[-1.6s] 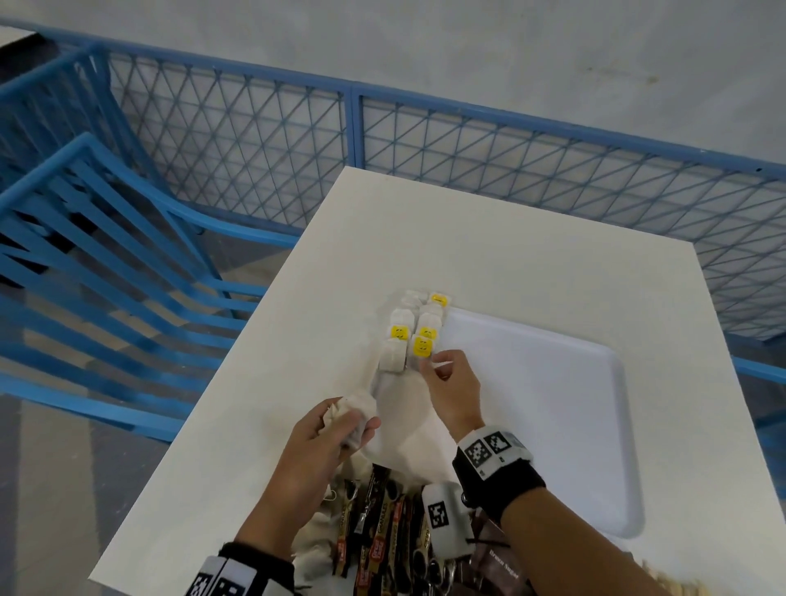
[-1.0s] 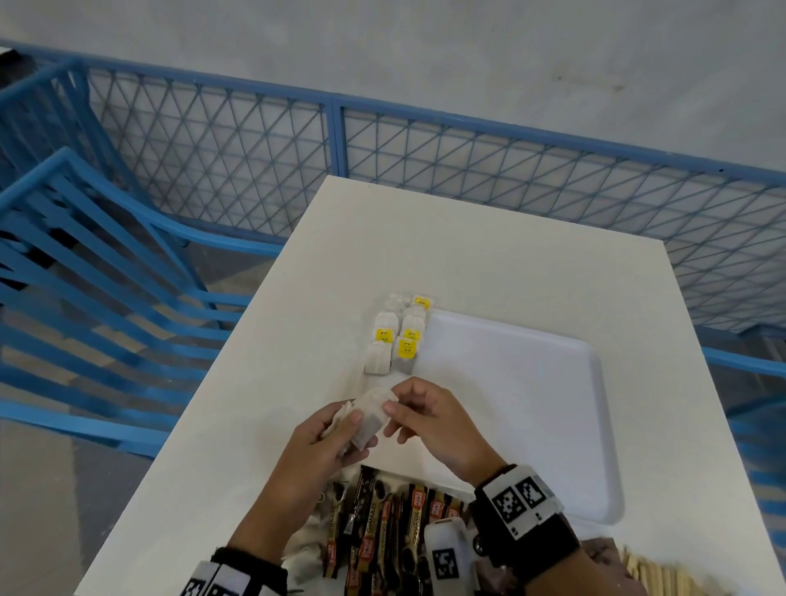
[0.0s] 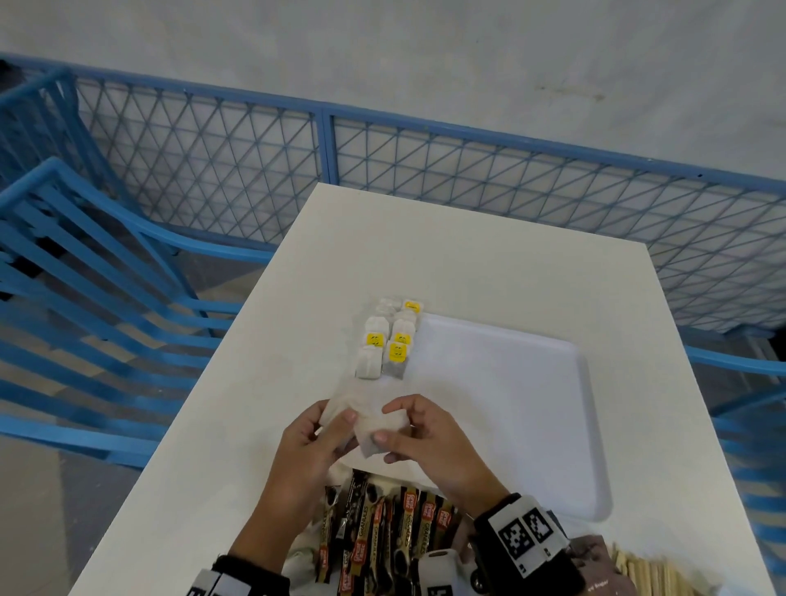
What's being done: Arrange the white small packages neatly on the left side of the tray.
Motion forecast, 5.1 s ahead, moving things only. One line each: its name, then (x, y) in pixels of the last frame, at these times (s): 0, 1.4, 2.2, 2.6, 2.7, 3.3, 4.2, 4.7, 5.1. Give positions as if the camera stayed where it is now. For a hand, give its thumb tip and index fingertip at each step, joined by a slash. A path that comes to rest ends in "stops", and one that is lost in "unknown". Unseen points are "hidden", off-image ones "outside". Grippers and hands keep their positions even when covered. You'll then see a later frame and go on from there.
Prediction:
white tea bag: (378, 428) (371, 390) (366, 366) stops
white tea bag: hidden hidden (317, 410) (335, 417) (343, 416) (362, 392) (362, 383) (358, 388) (358, 388)
white tea bag: hidden hidden (324, 397) (348, 400) (356, 397) (410, 362) (393, 367) stops
left hand: (351, 411)/(361, 406) (329, 419)/(344, 407) (323, 411)/(325, 398) (343, 406)/(350, 401) (351, 410)/(351, 399) (360, 385)/(362, 387) (353, 367)/(342, 357) (287, 542)/(275, 521) (295, 577)/(301, 544)
right hand: (374, 436)/(382, 413) (375, 406)/(377, 409) (366, 366)/(384, 369) (343, 400)/(340, 406) (353, 396)/(348, 406) (400, 373)/(403, 359) (399, 374)/(410, 352) (296, 493)/(308, 443) (299, 483)/(312, 479)

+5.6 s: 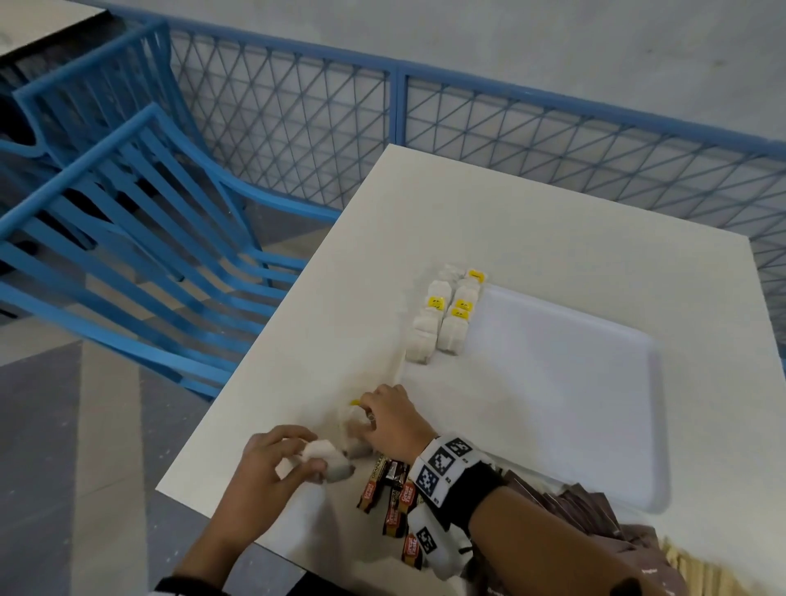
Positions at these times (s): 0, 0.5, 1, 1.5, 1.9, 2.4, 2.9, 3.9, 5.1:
bunch of white tea bags: (324, 462) (315, 418) (366, 392) (390, 390) (377, 381) (381, 403) (382, 398) (366, 397) (341, 385)
white tea bag with yellow tag: hidden hidden hidden hidden (403, 416) (426, 382) (418, 380) (447, 342) (449, 334)
left hand: (323, 469)/(322, 461) (316, 407)/(306, 427) (361, 370)/(386, 370) (401, 380)/(401, 355) (391, 373)/(392, 357) (396, 403)/(403, 382) (393, 396)/(401, 384) (371, 387)/(378, 372) (360, 367)/(360, 364)
right hand: (355, 421)/(360, 407) (387, 387)/(389, 369) (379, 385)/(373, 377) (404, 386)/(419, 355) (406, 408)/(409, 394) (435, 375)/(432, 387) (418, 404)/(415, 397) (450, 361)/(465, 348) (399, 392)/(399, 390)

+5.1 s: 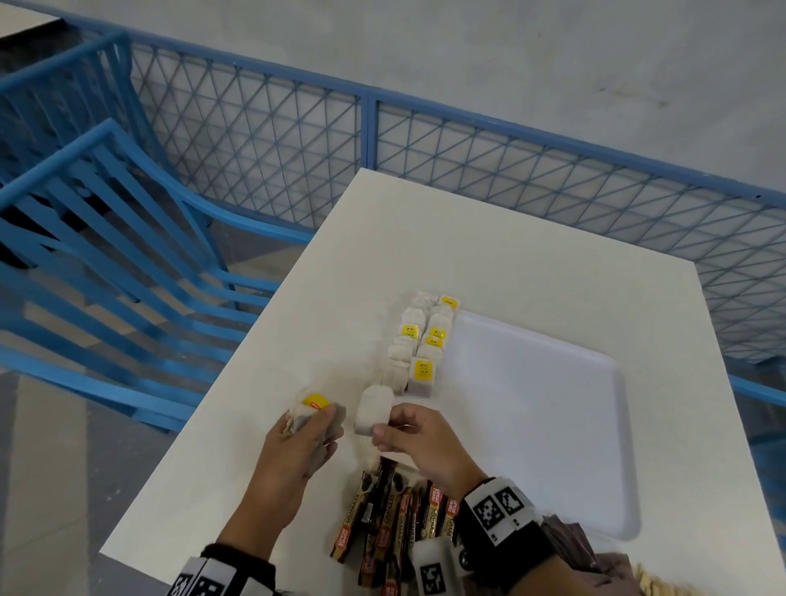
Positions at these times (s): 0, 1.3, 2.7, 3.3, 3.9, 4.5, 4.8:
bunch of white tea bags: (313, 425) (350, 428) (350, 439) (335, 440) (339, 439) (353, 442) (354, 443)
white tea bag: (375, 409) (397, 381) stops
white tea bag with yellow tag: hidden hidden hidden (341, 419) (349, 418) (373, 424) (375, 425)
left hand: (333, 406)/(333, 401) (364, 421)/(367, 411) (363, 431)/(366, 434) (343, 430)/(353, 417) (354, 432)/(355, 420) (370, 439)/(369, 428) (373, 432)/(373, 433)
right hand: (374, 430)/(375, 427) (368, 419)/(375, 418) (390, 404)/(388, 405) (405, 418)/(403, 417) (396, 398)/(410, 392) (389, 412)/(384, 415) (403, 404)/(385, 424)

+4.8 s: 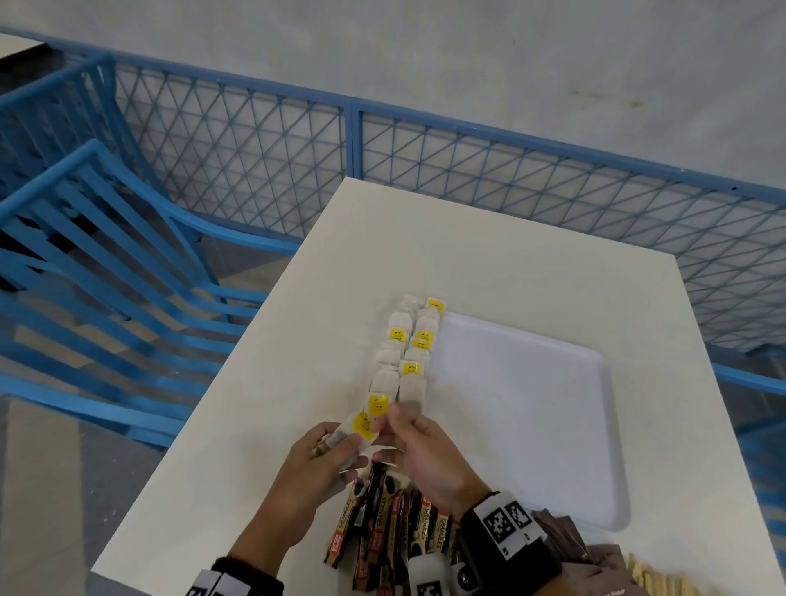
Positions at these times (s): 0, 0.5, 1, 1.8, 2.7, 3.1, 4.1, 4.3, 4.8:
bunch of white tea bags: (343, 447) (332, 458) (342, 455) (372, 456) hidden hidden hidden hidden hidden
white tea bag with yellow tag: (361, 428) (402, 423) (407, 414) stops
white tea bag with yellow tag: hidden hidden hidden (387, 446) (399, 440) (426, 436) (405, 430) stops
white tea bag with yellow tag: hidden hidden hidden hidden (342, 470) (357, 436) (378, 429) stops
left hand: (361, 435)/(361, 436) (334, 456)/(345, 427) (349, 445)/(359, 433) (374, 440)/(376, 427) (344, 465)/(352, 413) (358, 442)/(358, 409) (375, 430)/(369, 417) (374, 426)/(368, 407) (376, 492)/(351, 490)
right hand: (389, 405)/(372, 427) (408, 415)/(404, 410) (411, 403)/(414, 388) (380, 451)/(383, 438) (402, 433)/(399, 447) (430, 430)/(426, 433) (408, 423)/(413, 422) (408, 426)/(416, 422) (410, 495)/(428, 506)

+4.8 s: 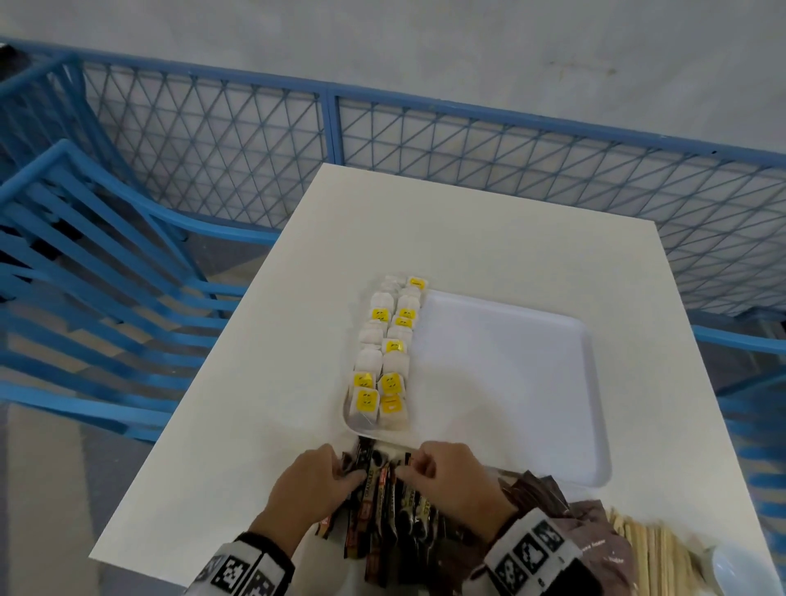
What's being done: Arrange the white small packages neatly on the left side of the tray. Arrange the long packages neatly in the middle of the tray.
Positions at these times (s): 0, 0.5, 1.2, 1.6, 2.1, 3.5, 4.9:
bunch of long dark coffee sachets: (379, 501) (373, 507) (389, 518) (376, 511) (383, 507) (331, 483) (446, 440)
left hand: (363, 465)/(339, 465) (354, 487)/(344, 478) (413, 453)/(415, 446) (372, 463)/(361, 472) (379, 475)/(359, 476) (315, 492)/(318, 487) (486, 411)/(479, 403)
right hand: (394, 465)/(413, 474) (387, 482)/(412, 493) (406, 480)/(401, 478) (403, 492)/(432, 515) (417, 496)/(433, 515) (352, 532)/(370, 541) (476, 437)/(458, 407)

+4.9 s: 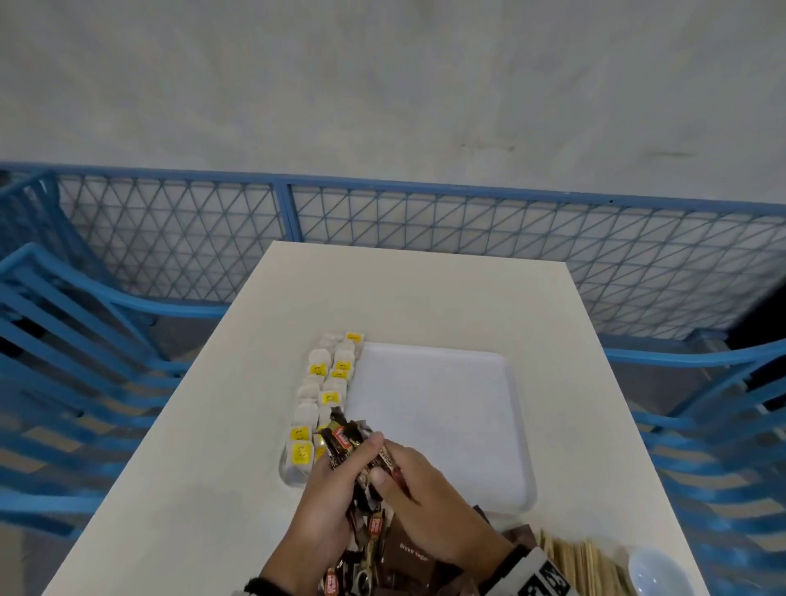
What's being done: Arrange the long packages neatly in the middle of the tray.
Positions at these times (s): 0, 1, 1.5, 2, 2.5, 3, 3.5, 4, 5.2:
bunch of long dark coffee sachets: (355, 473) (313, 413) (315, 409) (292, 403) (279, 415) (285, 414) (295, 402) (282, 408) (302, 400)
long dark coffee sachet: hidden (392, 423) (360, 424) (343, 382) (388, 347) (381, 348) (371, 339) stops
long dark coffee sachet: hidden hidden hidden hidden hidden hidden hidden (339, 394) (355, 399)
left hand: (384, 438)/(386, 434) (345, 413)/(342, 401) (350, 410)/(343, 394) (321, 391)/(315, 376) (302, 397)/(303, 394) (306, 394)/(310, 392) (318, 381)/(323, 379) (302, 384)/(312, 390) (332, 389)/(327, 377)
right hand: (373, 463)/(360, 438) (396, 424)/(390, 417) (354, 433)/(362, 400) (378, 396)/(371, 388) (408, 358)/(411, 354) (401, 348)/(409, 351) (345, 381)/(348, 397) (355, 406)/(357, 399) (357, 403)/(344, 400)

